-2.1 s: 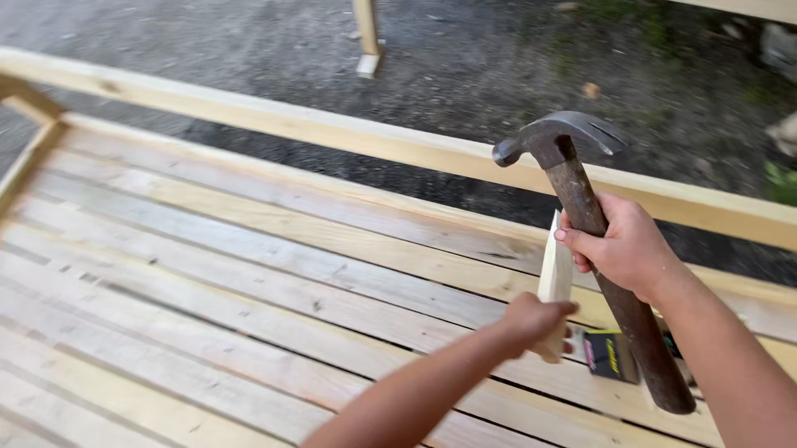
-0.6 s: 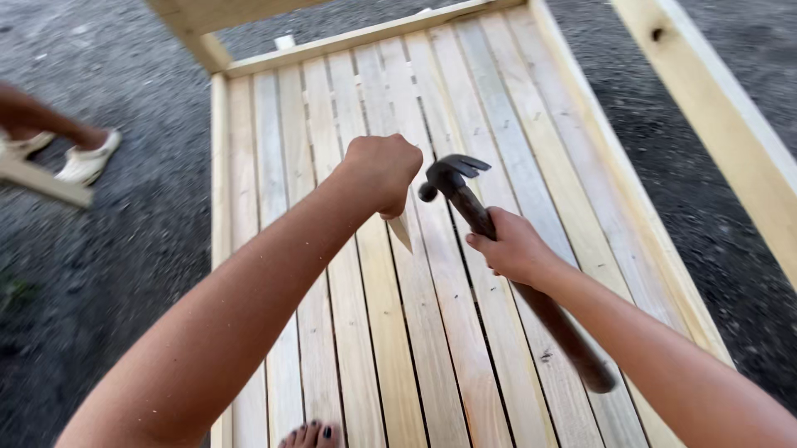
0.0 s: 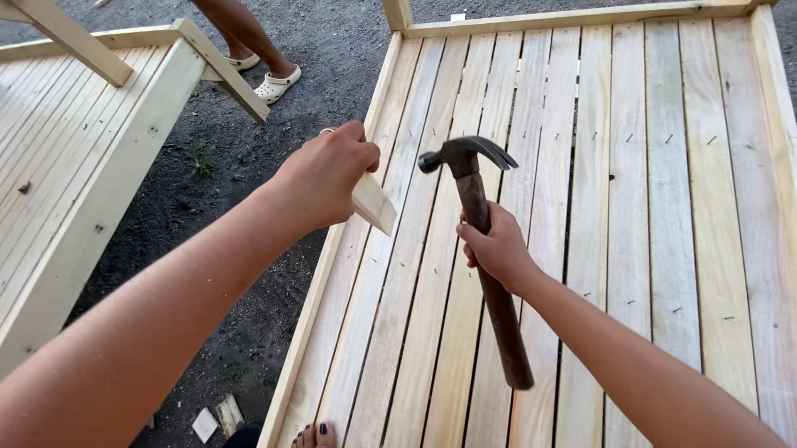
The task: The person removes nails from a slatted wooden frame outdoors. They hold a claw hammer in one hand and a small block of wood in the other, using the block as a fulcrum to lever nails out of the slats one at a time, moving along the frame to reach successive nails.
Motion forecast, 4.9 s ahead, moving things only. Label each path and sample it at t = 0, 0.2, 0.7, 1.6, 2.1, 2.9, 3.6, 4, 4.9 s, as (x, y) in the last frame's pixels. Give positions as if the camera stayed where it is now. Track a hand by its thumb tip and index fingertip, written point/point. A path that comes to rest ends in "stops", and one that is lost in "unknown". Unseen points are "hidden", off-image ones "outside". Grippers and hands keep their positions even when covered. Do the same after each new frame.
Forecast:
claw hammer with wooden handle: (476, 214) (500, 243) (478, 272) (428, 265) (447, 281) (460, 310) (472, 277) (446, 257) (463, 351)
pale wooden wedge block: (371, 202) (358, 198) (366, 194) (349, 182) (359, 213) (354, 206) (383, 213) (429, 237) (412, 222)
left hand: (346, 197)/(368, 172) (337, 194)/(360, 167) (372, 214)/(369, 173) (360, 202)/(348, 171) (378, 232)/(374, 203) (377, 225)/(376, 203) (397, 237)/(397, 214) (422, 260)/(428, 230) (410, 252)/(420, 218)
right hand: (461, 226)/(467, 223) (483, 262)/(491, 262) (463, 280)/(471, 288) (420, 275)/(439, 280) (439, 288)/(456, 294) (454, 316)/(450, 329) (461, 286)/(458, 295) (427, 268)/(436, 268) (449, 354)/(462, 341)

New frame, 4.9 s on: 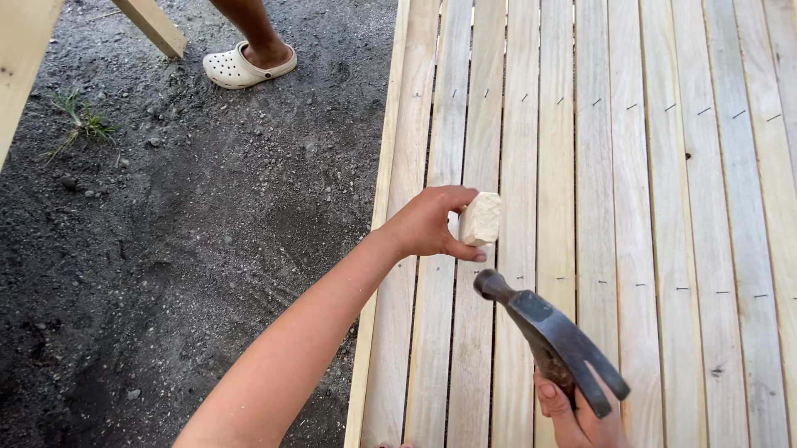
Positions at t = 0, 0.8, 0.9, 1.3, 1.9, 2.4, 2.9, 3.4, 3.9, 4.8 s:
claw hammer with wooden handle: (557, 367) (517, 326) (503, 323) (503, 323) (509, 313) (508, 300) (523, 312) (538, 314) (526, 302) (498, 281)
pale wooden wedge block: (479, 219) (504, 198) (490, 187) (516, 196) (473, 182) (473, 176) (510, 206) (517, 188) (389, 227) (431, 228)
left hand: (482, 258)/(487, 213) (452, 192)/(450, 175) (478, 197)/(474, 161) (534, 215)/(553, 158) (497, 187)/(506, 158) (501, 184)/(510, 148) (513, 242)/(505, 206) (506, 204)/(499, 151) (411, 238)/(406, 215) (452, 243)/(444, 212)
right hand: (545, 375)/(544, 352) (511, 342)/(515, 344) (496, 333)/(507, 332) (496, 333)/(507, 335) (497, 332)/(504, 326) (503, 319)/(513, 311) (515, 328)/(513, 337) (528, 325)/(521, 332) (517, 316)/(512, 324) (489, 307)/(497, 287)

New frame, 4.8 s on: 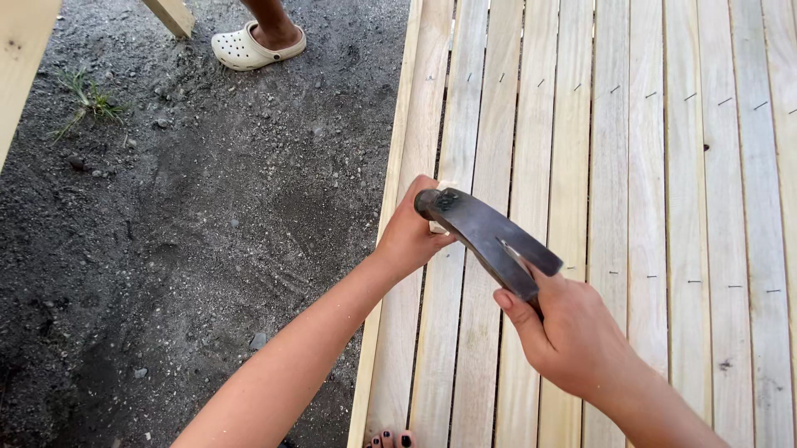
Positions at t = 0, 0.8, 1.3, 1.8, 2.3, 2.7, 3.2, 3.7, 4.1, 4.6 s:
claw hammer with wooden handle: (511, 268) (504, 297) (484, 293) (487, 283) (489, 274) (513, 279) (531, 278) (526, 262) (607, 256) (608, 285)
pale wooden wedge block: (441, 214) (431, 209) (430, 206) (433, 202) (422, 185) (439, 207) (412, 214) (433, 246) (461, 210) (484, 217)
left hand: (462, 230)/(455, 198) (439, 247)/(436, 198) (432, 241)/(433, 201) (430, 240)/(432, 202) (426, 232)/(432, 182) (446, 232)/(443, 197) (456, 214)/(454, 190) (462, 247)/(460, 220) (479, 230)/(479, 203) (491, 241)/(494, 195)
right hand: (501, 292)/(509, 273) (493, 315)/(503, 301) (478, 308)/(494, 306) (486, 297)/(503, 300) (481, 288)/(496, 298) (504, 285)/(517, 293) (524, 285)/(535, 296) (521, 269)/(528, 284) (590, 268)/(573, 255) (576, 301)/(579, 291)

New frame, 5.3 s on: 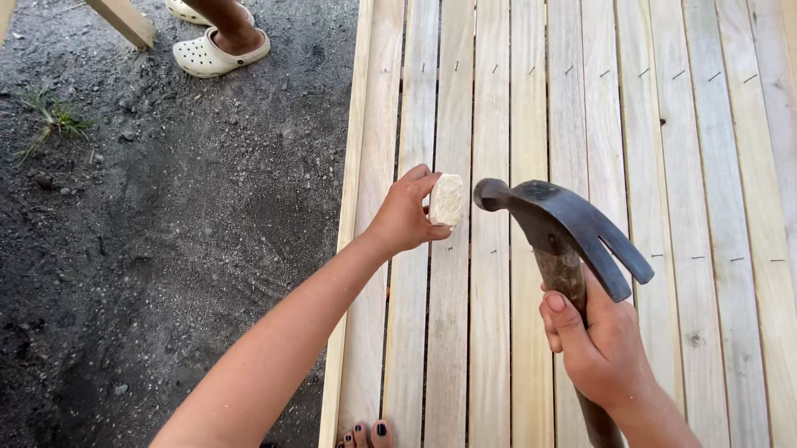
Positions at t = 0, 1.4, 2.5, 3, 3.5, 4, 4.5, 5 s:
claw hammer with wooden handle: (563, 276) (517, 293) (546, 292) (493, 284) (487, 275) (503, 248) (503, 262) (478, 284)
pale wooden wedge block: (446, 200) (458, 207) (453, 205) (458, 204) (454, 205) (453, 202) (453, 198) (461, 209)
left hand: (448, 227)/(455, 187) (450, 241)/(452, 194) (446, 244)/(452, 187) (438, 236)/(454, 185) (436, 238)/(453, 187) (436, 228)/(448, 181) (438, 234)/(447, 185) (441, 235)/(446, 188)
right hand: (555, 295)/(550, 292) (506, 308)/(512, 323) (529, 309)/(526, 294) (488, 296)/(503, 296) (478, 284)/(494, 288) (492, 259)/(508, 272) (488, 280)/(500, 289) (476, 291)/(494, 296)

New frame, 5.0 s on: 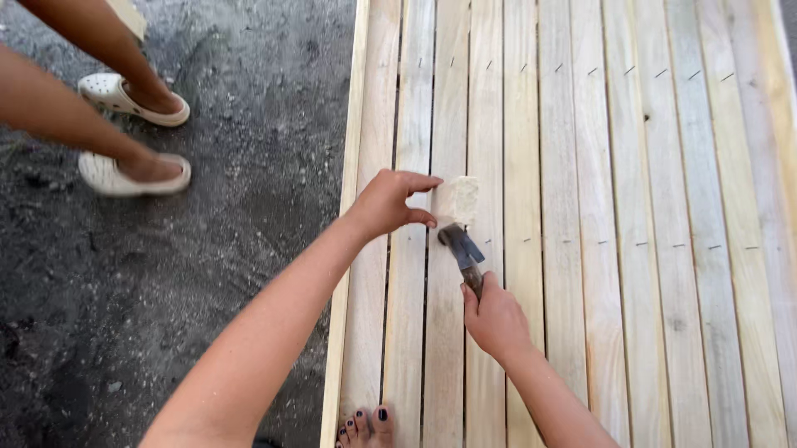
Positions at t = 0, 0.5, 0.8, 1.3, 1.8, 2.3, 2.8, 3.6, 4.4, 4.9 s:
claw hammer with wooden handle: (472, 275) (546, 202) (514, 207) (461, 240) (436, 245) (576, 229) (599, 232) (628, 201) (607, 223) (585, 217)
pale wooden wedge block: (456, 202) (428, 185) (393, 161) (360, 276) (342, 270) (392, 222) (449, 204) (488, 182) (481, 191) (472, 187)
left hand: (437, 227)/(442, 181) (438, 201)/(427, 166) (390, 168)/(385, 146) (316, 240)/(305, 237) (338, 243)/(313, 234) (370, 209)/(353, 193) (452, 194)/(441, 182) (489, 201)/(480, 174) (490, 202)/(479, 171) (490, 209)/(475, 166)
right hand: (470, 282)/(487, 287) (537, 213)/(559, 231) (506, 211)/(521, 228) (456, 252)/(474, 259) (435, 256)/(450, 250) (560, 239)/(575, 253) (580, 240)/(602, 256) (616, 221)/(633, 235) (591, 232)/(602, 220) (572, 232)/(574, 220)

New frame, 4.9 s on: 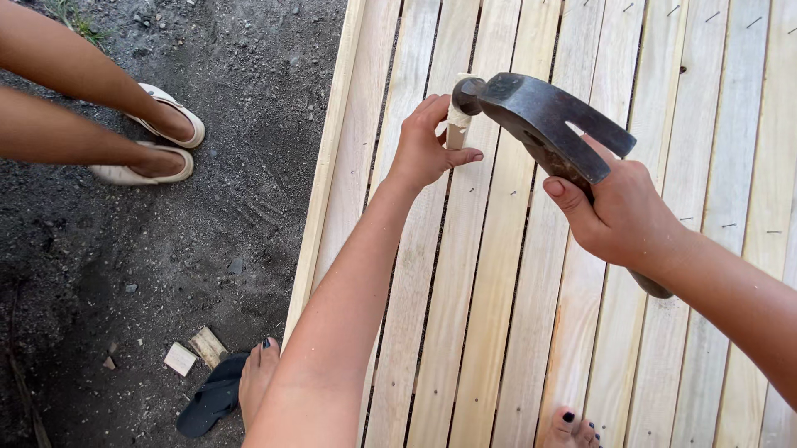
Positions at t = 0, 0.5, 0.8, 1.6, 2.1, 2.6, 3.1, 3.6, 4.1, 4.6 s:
claw hammer with wooden handle: (570, 164) (584, 155) (629, 149) (591, 181) (619, 183) (510, 230) (510, 203) (537, 192) (530, 215) (588, 225)
pale wooden wedge block: (458, 124) (464, 118) (475, 119) (469, 124) (473, 121) (469, 121) (469, 121) (469, 121) (469, 121) (466, 128)
left hand: (483, 157)/(472, 107) (477, 161)/(472, 118) (479, 163)/(477, 117) (477, 165)/(475, 121) (467, 167)/(472, 118) (389, 178)/(383, 138) (380, 195)/(364, 164) (384, 199)/(374, 169) (384, 191)/(372, 154) (480, 143)/(449, 115)
right hand: (553, 179)/(559, 169) (567, 170)/(577, 182) (610, 175)/(599, 173) (571, 199)/(584, 201) (608, 194)/(607, 212) (511, 246)/(526, 243) (510, 217)/(529, 219) (529, 210)/(542, 213) (519, 232)/(533, 226) (574, 238)/(580, 252)

